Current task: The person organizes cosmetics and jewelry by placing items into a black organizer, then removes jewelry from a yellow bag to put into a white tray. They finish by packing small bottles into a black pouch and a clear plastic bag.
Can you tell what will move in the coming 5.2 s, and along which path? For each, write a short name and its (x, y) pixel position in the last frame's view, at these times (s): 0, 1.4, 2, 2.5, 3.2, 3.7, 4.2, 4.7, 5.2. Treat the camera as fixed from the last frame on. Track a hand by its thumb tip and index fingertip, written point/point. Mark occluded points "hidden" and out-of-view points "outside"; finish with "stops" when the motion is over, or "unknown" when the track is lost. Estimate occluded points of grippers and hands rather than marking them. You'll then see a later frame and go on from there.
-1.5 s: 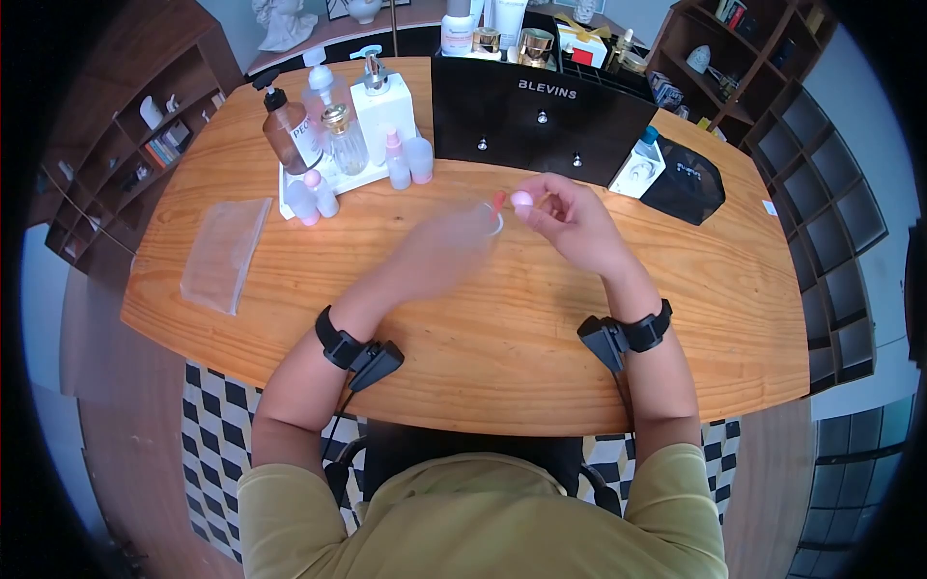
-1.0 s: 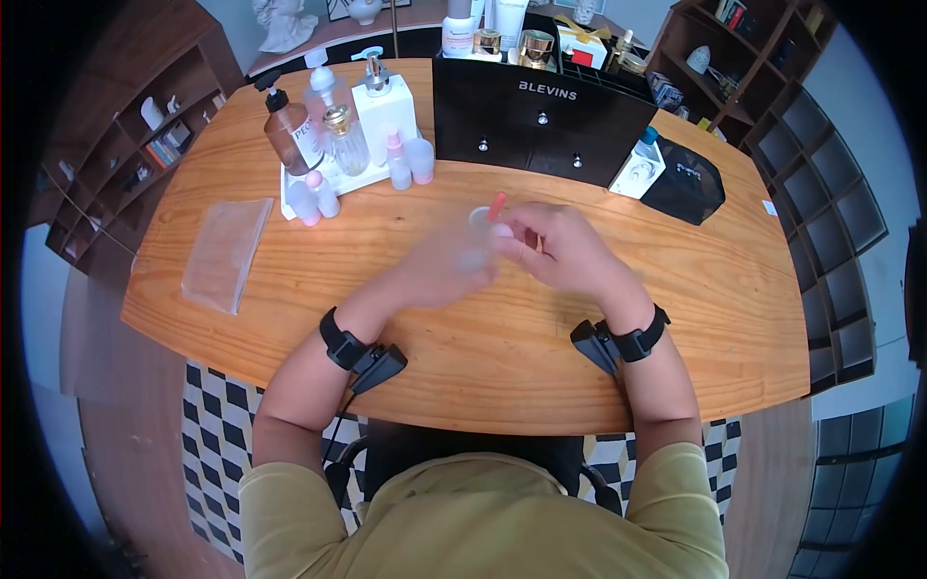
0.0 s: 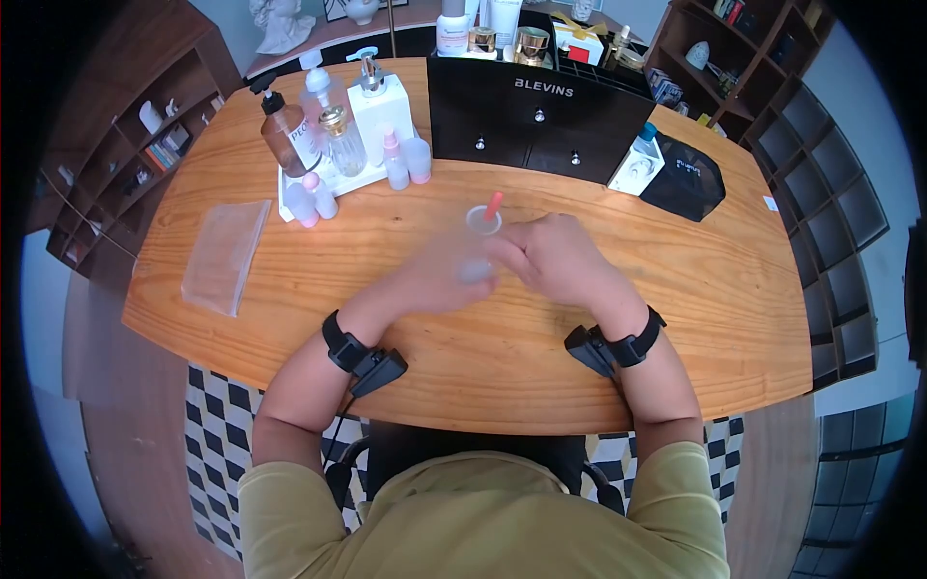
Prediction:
small frosted travel bottle: (477, 268) (483, 271) (376, 176) stops
small frosted travel bottle: (323, 201) (323, 201) (323, 201) (372, 217) (468, 250) (482, 279) (483, 278) (481, 267) (476, 266)
small round pink cap: (311, 181) (311, 181) (311, 181) hidden hidden (513, 252) (511, 247) (508, 241) (502, 243)
left hand: (493, 282)/(502, 262) (503, 284)/(507, 248) (387, 184)/(366, 173) (332, 183)/(322, 175) (494, 265)/(503, 223) (514, 299)/(512, 279) (516, 300)/(513, 283) (501, 275)/(502, 261) (498, 273)/(498, 260)
right hand: (489, 252)/(505, 244) (493, 224)/(501, 254) (499, 203)/(512, 237) (495, 211)/(522, 242) (482, 218)/(497, 232) (487, 238)/(509, 267) (479, 240)/(528, 270) (494, 257)/(522, 255) (487, 258)/(512, 249)

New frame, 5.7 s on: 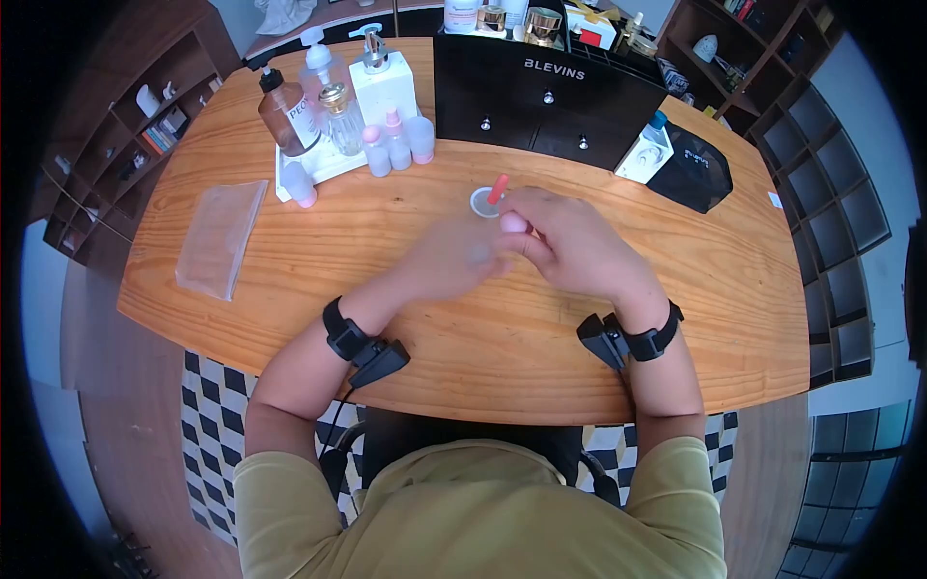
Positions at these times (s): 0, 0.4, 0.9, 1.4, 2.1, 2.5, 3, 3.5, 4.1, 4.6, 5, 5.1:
small frosted travel bottle: (485, 249) (446, 192) (434, 179) (439, 183) (454, 208) (455, 208) (449, 200) (445, 193) (472, 237) stops
small round pink cap: (513, 223) (536, 218) hidden hidden (535, 220) (535, 220) (535, 220) (532, 222) (503, 214) stops
dropper with red bulb: (497, 191) (497, 191) (499, 195) (502, 195) (536, 170) (535, 164) (541, 162) (489, 187) stops
left hand: (511, 266)/(505, 250) (479, 203)/(467, 194) (455, 188)/(447, 181) (462, 194)/(451, 185) (459, 225)/(457, 205) (459, 229)/(460, 207) (454, 219)/(449, 201) (455, 211)/(450, 196) (501, 264)/(483, 264) (493, 262)/(487, 248) stops
right hand: (504, 237)/(511, 220) (536, 229)/(541, 216) (501, 185)/(501, 182) (505, 187)/(506, 187) (550, 152)/(542, 161) (549, 147)/(540, 154) (554, 148)/(545, 155) (522, 219)/(542, 215) (503, 226)/(494, 206) (498, 229)/(499, 209) stops

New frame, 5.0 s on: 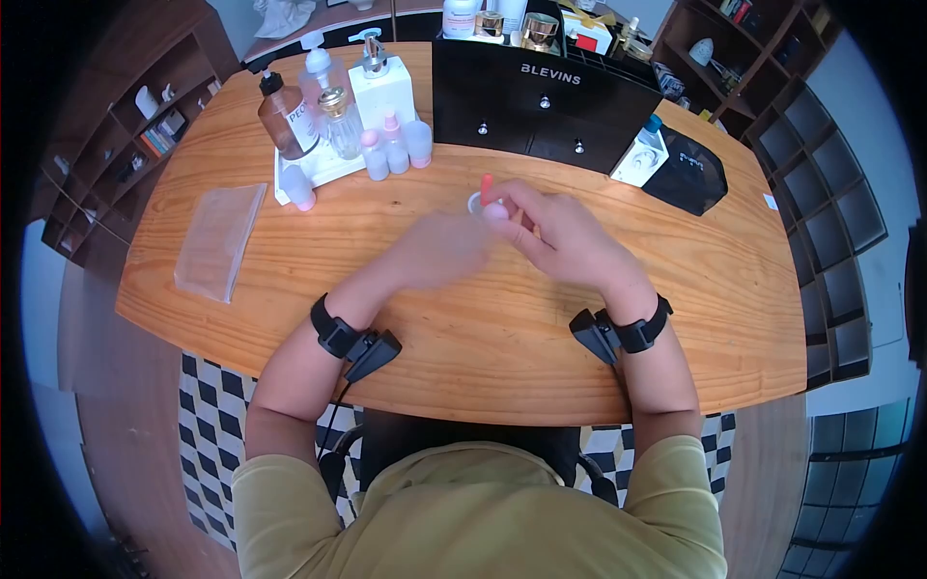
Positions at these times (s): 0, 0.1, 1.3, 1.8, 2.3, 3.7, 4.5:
small frosted travel bottle: (468, 236) (469, 239) (476, 259) (484, 266) (412, 162) (356, 170) (356, 170)
small round pink cap: (495, 213) (496, 219) hidden hidden (432, 140) (347, 147) (347, 147)
frosted squeeze tube: (297, 184) (297, 184) (297, 184) (297, 184) (297, 184) (417, 216) (496, 195)
wide pink tube cap: (306, 204) (306, 204) (306, 204) (306, 204) (306, 204) hidden (493, 246)
left hand: (486, 264)/(486, 249) (486, 264)/(486, 249) (494, 283)/(491, 268) (510, 288)/(510, 266) (447, 179)/(434, 162) (432, 234)/(423, 208) (475, 209)/(481, 204)
right hand: (494, 231)/(498, 210) (490, 231)/(496, 214) (486, 220)/(506, 238) (494, 227)/(511, 252) (508, 188)/(519, 224) (451, 252)/(480, 227) (477, 212)/(478, 208)

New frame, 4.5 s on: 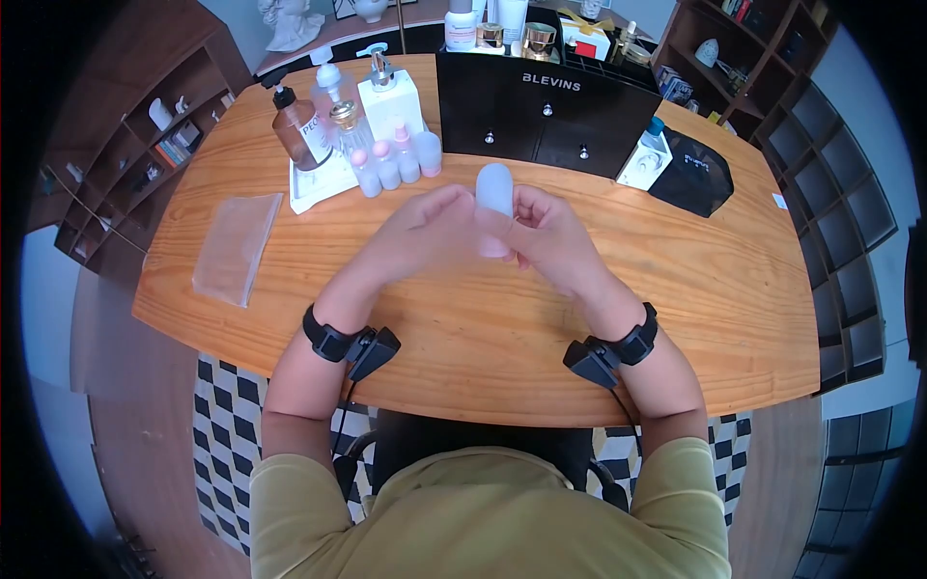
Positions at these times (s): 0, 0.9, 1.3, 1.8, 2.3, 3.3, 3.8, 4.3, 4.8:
frosted squeeze tube: (494, 198) hidden hidden hidden hidden (450, 220) (450, 218) (453, 221) (458, 225)
wide pink tube cap: (494, 248) (504, 243) (498, 252) (493, 257) (501, 249) (518, 203) stops
dropper with red bulb: (490, 199) (490, 199) (490, 199) (490, 199) (490, 199) (490, 199) (502, 199) (504, 206) (510, 200)
left hand: (478, 213)/(485, 209) (520, 266)/(521, 244) (521, 281)/(521, 265) (534, 279)/(537, 249) (529, 274)/(531, 256) (489, 227)/(470, 232) (482, 221)/(464, 230) (488, 226)/(467, 236) (490, 237)/(470, 240)
right hand: (479, 216)/(482, 213) (483, 244)/(517, 252) (478, 262)/(509, 266) (490, 279)/(498, 250) (501, 268)/(500, 227) (524, 217)/(527, 190) (501, 202)/(498, 191) (509, 198)/(510, 197) (517, 187)/(517, 189)

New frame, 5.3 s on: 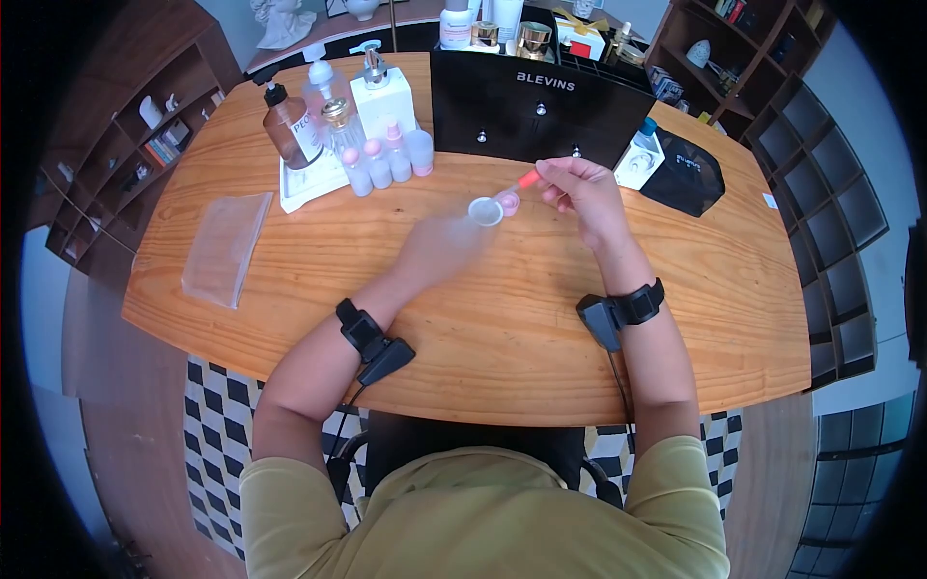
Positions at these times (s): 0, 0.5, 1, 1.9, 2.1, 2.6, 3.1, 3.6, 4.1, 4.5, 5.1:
wide pink tube cap: (508, 203) (508, 203) (508, 203) (494, 222) (486, 241) (482, 253) (485, 253) (487, 252) (492, 260) (492, 256) hidden
dropper with red bulb: (526, 181) (516, 188) (520, 187) (481, 201) stops
left hand: (485, 246)/(474, 238) (489, 240)/(476, 234) (484, 236)/(468, 235) (491, 239)/(488, 233) (513, 249)/(503, 245) (510, 266)/(497, 250) (509, 268)/(497, 254) (508, 270)/(500, 255) (509, 280)/(504, 265) (504, 278)/(502, 265) (508, 284)/(505, 275)
right hand: (541, 167)/(539, 168) (530, 172)/(528, 175) (531, 171)/(529, 173) (497, 236)/(483, 207) (497, 253)/(486, 224) (488, 262)/(481, 236) (483, 257)/(484, 232) (483, 259)/(491, 237) (478, 264)/(507, 253) (484, 252)/(500, 256) (476, 250)/(501, 268)

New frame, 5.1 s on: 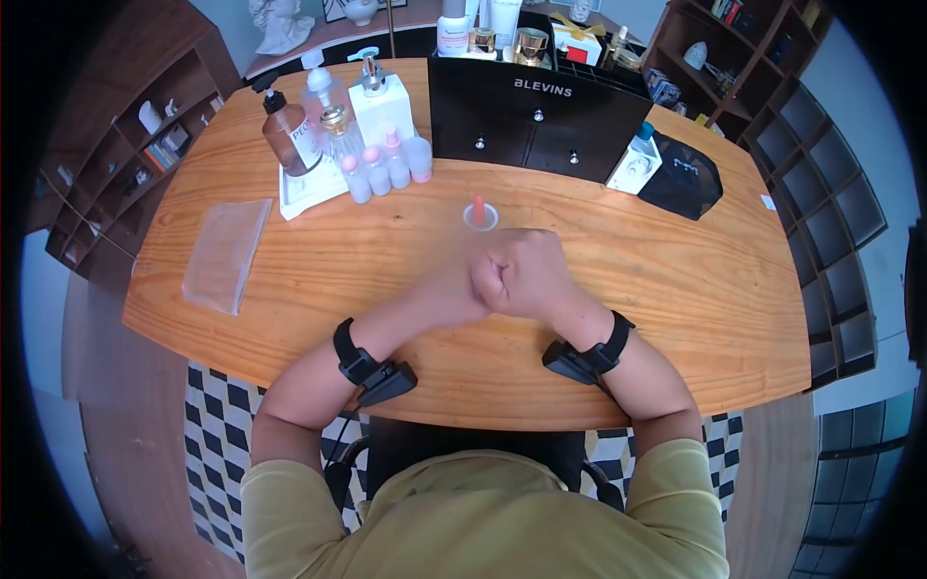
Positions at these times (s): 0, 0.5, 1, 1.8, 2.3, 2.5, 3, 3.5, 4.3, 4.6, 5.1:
small frosted travel bottle: (378, 178) (378, 178) (378, 178) (378, 178) (378, 178) (378, 178) (378, 178) (378, 178) (378, 178) (382, 196) (390, 231)
small round pink cap: (372, 155) (372, 155) (372, 155) (372, 155) (372, 155) (372, 155) (372, 155) (372, 155) (372, 155) (385, 171) (411, 203)
small frosted travel bottle: (358, 185) (358, 185) (358, 185) (358, 185) (358, 185) (358, 185) (358, 185) (358, 185) (358, 185) (358, 185) (372, 209)
small round pink cap: (349, 164) (349, 164) (349, 164) (349, 164) (349, 164) (349, 164) (349, 164) (349, 164) (349, 164) (363, 169) (393, 180)
frosted squeeze tube: hidden hidden (454, 223) (321, 188) (331, 187) stops
dropper with red bulb: (478, 211) (478, 211) (478, 211) (478, 211) (478, 211) (487, 216) (310, 148) (294, 164) stops
small clear cup with white rim: (481, 219) (481, 219) (481, 219) (481, 219) (481, 219) (486, 221) (303, 155) (290, 171) stops
clear plastic zip bag: (226, 256) (226, 256) (226, 256) (226, 256) (226, 256) (226, 256) (226, 256) (226, 256) (256, 331) (246, 330) (233, 337)
left hand: (506, 291)/(504, 282) (497, 286)/(497, 275) (484, 236)/(473, 218) (346, 197)/(325, 186) (407, 197)/(375, 166) (496, 252)/(473, 213) (329, 170)/(309, 157) (296, 188)/(268, 176) (345, 295)/(344, 303) (348, 290)/(347, 300) (337, 279)/(341, 293)
right hand: (474, 257)/(500, 275) (484, 250)/(495, 270) (491, 207)/(486, 242) (518, 183)/(520, 212) (513, 197)/(520, 219) (513, 198)/(520, 218) (511, 201)/(518, 220) (510, 201)/(517, 220) (404, 207)/(416, 197) (354, 172)/(355, 162) (380, 189)/(392, 184)

